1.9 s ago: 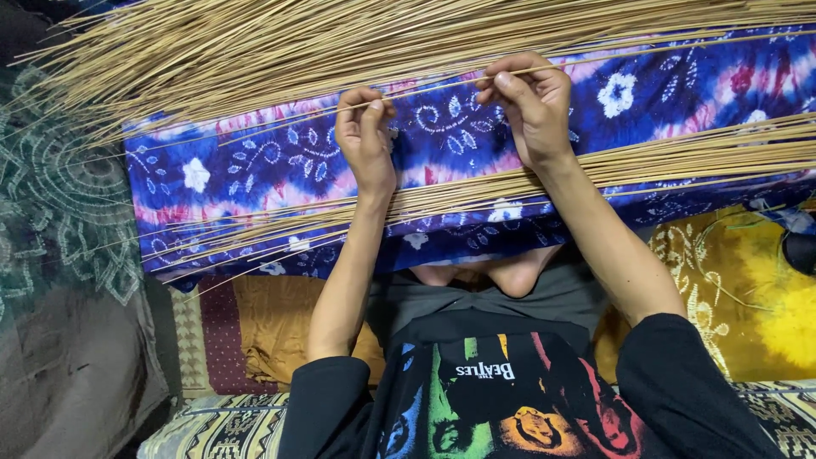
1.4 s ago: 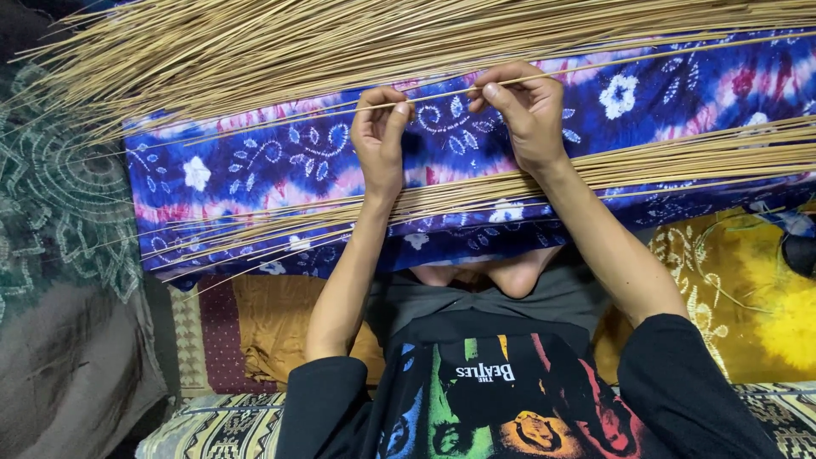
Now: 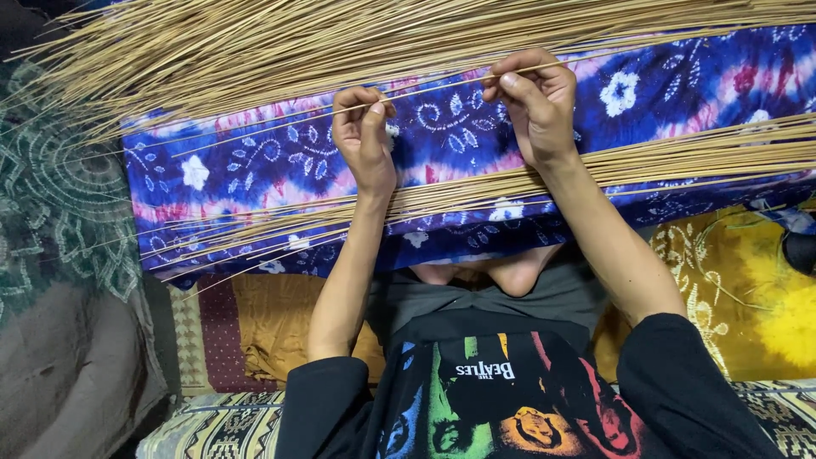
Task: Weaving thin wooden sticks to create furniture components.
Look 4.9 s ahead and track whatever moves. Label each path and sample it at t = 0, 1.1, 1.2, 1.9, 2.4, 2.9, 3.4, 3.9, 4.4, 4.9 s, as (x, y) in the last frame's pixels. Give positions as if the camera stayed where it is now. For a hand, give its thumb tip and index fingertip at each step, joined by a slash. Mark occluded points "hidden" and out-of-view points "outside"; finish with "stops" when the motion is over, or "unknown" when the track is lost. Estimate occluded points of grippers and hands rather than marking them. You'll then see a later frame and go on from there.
thin wooden stick: (451, 84) (446, 84) (444, 88) (442, 74) (441, 75) (432, 70) (421, 86) (419, 80) (425, 83) (429, 89)
left hand: (380, 108)/(372, 98) (386, 105)/(380, 92) (409, 107)/(401, 91) (419, 90)/(413, 78) (410, 92)/(402, 78) (392, 90)/(383, 74) (405, 99)/(397, 82) (391, 96)/(383, 81) (410, 98)/(402, 83) (425, 101)/(421, 85)
right hand: (503, 80)/(503, 69) (500, 80)/(500, 66) (487, 87)/(486, 75) (472, 71)/(467, 60) (477, 72)/(475, 57) (508, 56)/(506, 42) (487, 76)/(486, 62) (493, 70)/(490, 56) (477, 83)/(476, 68) (462, 95)/(460, 83)

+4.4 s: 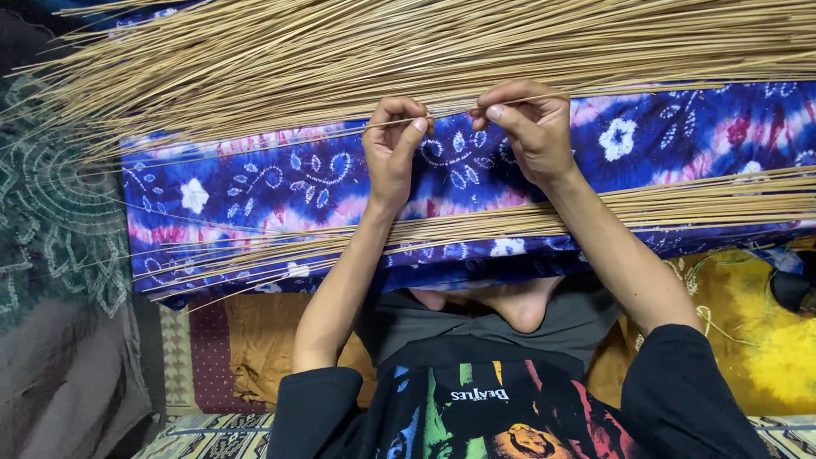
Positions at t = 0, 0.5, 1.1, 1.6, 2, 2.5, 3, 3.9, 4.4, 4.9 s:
thin wooden stick: (441, 112) (445, 118) (450, 123) (452, 122) (447, 104) (449, 111) (448, 120) (413, 121) (363, 135) (357, 134)
left hand: (426, 125)/(419, 111) (440, 129)/(437, 113) (435, 122)/(434, 122) (394, 108)/(426, 121) (391, 106)/(406, 131) (420, 118)/(419, 110) (403, 114)/(413, 120) (438, 123)/(435, 112) (442, 123)/(442, 115) (438, 124)/(444, 113)
right hand: (490, 115)/(489, 101) (475, 125)/(474, 113) (464, 125)/(462, 120) (465, 123)/(461, 118) (508, 97)/(507, 82) (478, 119)/(477, 108) (472, 128)/(471, 118) (480, 119)/(477, 106) (467, 123)/(463, 114) (467, 117)/(463, 110)

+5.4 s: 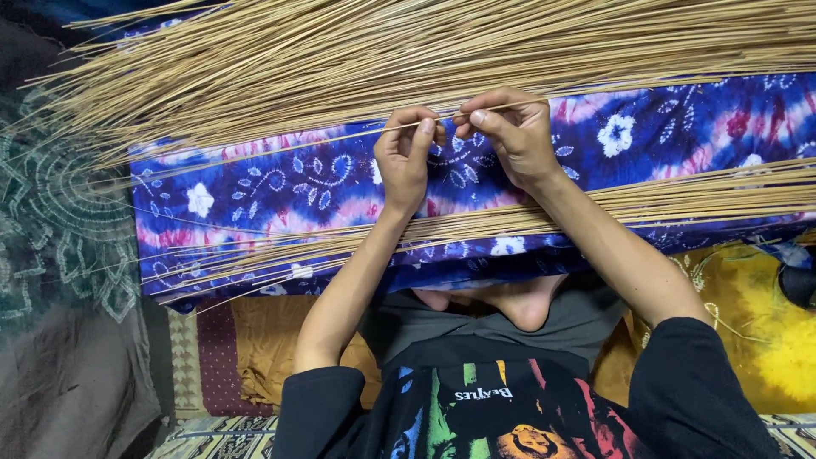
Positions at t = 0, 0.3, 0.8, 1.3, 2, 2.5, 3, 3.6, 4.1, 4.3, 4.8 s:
thin wooden stick: (351, 135) (350, 134) (346, 139) (337, 135) (328, 138) (328, 140) (326, 140) (313, 143) (308, 148) (306, 146) (303, 137)
left hand: (431, 121)/(436, 116) (425, 121)/(429, 116) (433, 126)/(431, 120) (413, 119)/(413, 114) (427, 122)/(425, 115) (428, 123)/(428, 115) (431, 125)/(426, 112) (413, 127)/(409, 116) (427, 126)/(424, 120) (417, 129)/(413, 119) (408, 125)/(401, 114)
right hand: (474, 114)/(468, 104) (478, 112)/(473, 101) (474, 121)/(472, 110) (495, 105)/(495, 93) (482, 118)/(486, 104) (484, 116)/(486, 103) (485, 117)/(488, 103) (495, 111)/(498, 97) (478, 118)/(478, 106) (488, 115)/(493, 100) (492, 114)/(496, 98)

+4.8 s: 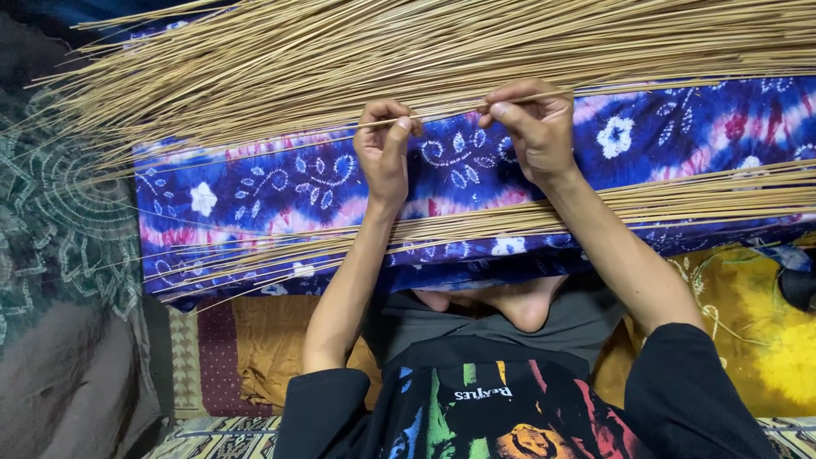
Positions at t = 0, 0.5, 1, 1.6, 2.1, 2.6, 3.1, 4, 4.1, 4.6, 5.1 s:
thin wooden stick: (303, 135) (293, 146) (274, 163) (270, 150) (270, 158) (262, 157) (254, 161) stops
left hand: (409, 124)/(402, 113) (423, 122)/(420, 116) (442, 126)/(439, 118) (439, 124)/(441, 130) (443, 121)/(449, 111) (428, 117)/(431, 104) (439, 116)/(442, 102) stops
right hand: (493, 112)/(497, 97) (484, 110)/(483, 97) (473, 117)/(472, 105) (469, 119)/(467, 107) (469, 117)/(468, 102) (491, 105)/(494, 90) (492, 91)/(493, 91) (494, 102)/(494, 93) (497, 99)/(495, 97) (449, 163)/(459, 166) (495, 102)/(494, 75)

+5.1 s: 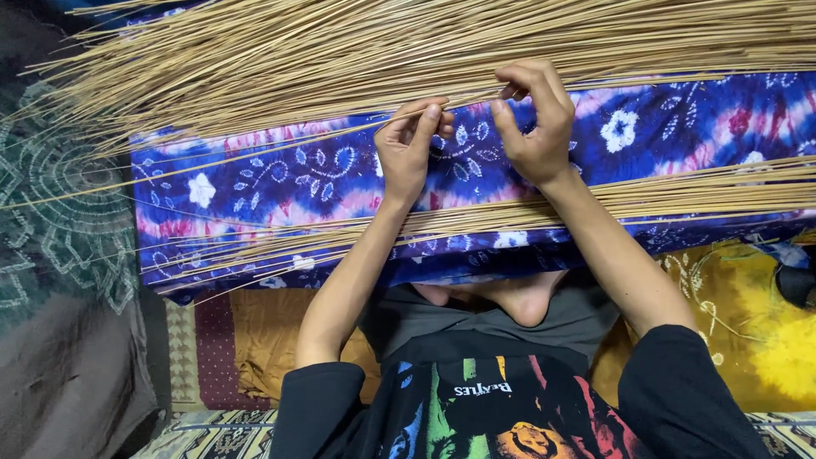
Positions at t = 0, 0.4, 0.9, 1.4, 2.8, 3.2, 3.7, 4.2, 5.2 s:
thin wooden stick: (252, 154) (255, 133) (269, 141) (283, 109) (290, 150) (293, 156) (291, 150) stops
left hand: (436, 113)/(441, 101) (448, 117)/(453, 97) (465, 131)/(468, 131) (491, 148)/(485, 124) (428, 109)/(437, 95) (437, 114)/(444, 98) (427, 108)/(436, 94) (433, 110)/(442, 96) (440, 111)/(448, 97)
right hand: (497, 100)/(496, 72) (490, 98)/(487, 94) (512, 82)/(510, 82) (531, 71)/(528, 69) (513, 86)/(512, 85) (490, 112)/(489, 114) (516, 82)/(499, 91) (520, 85)/(508, 96) (493, 97)/(481, 86)

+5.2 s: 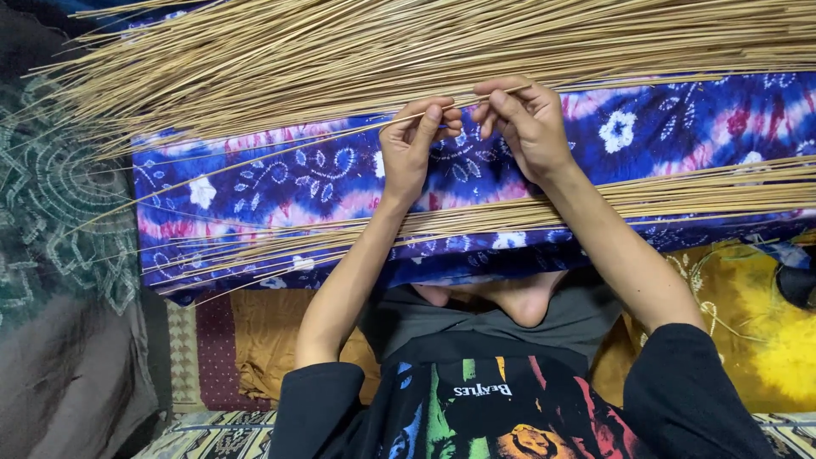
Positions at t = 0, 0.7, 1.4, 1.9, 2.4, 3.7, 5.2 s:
thin wooden stick: (293, 149) (297, 132) (285, 151) (286, 165) (284, 169) (299, 131) (269, 156)
left hand: (439, 112)/(448, 98) (411, 104)/(422, 95) (428, 110)/(430, 98) (445, 119)/(446, 104) (443, 118)/(444, 102) (439, 117)/(424, 102) (426, 108)/(437, 103)
right hand: (492, 98)/(480, 87) (516, 84)/(513, 74) (530, 79)/(527, 68) (535, 81)/(542, 92) (511, 105)/(508, 110) (571, 64)/(553, 63) (465, 120)/(468, 127)

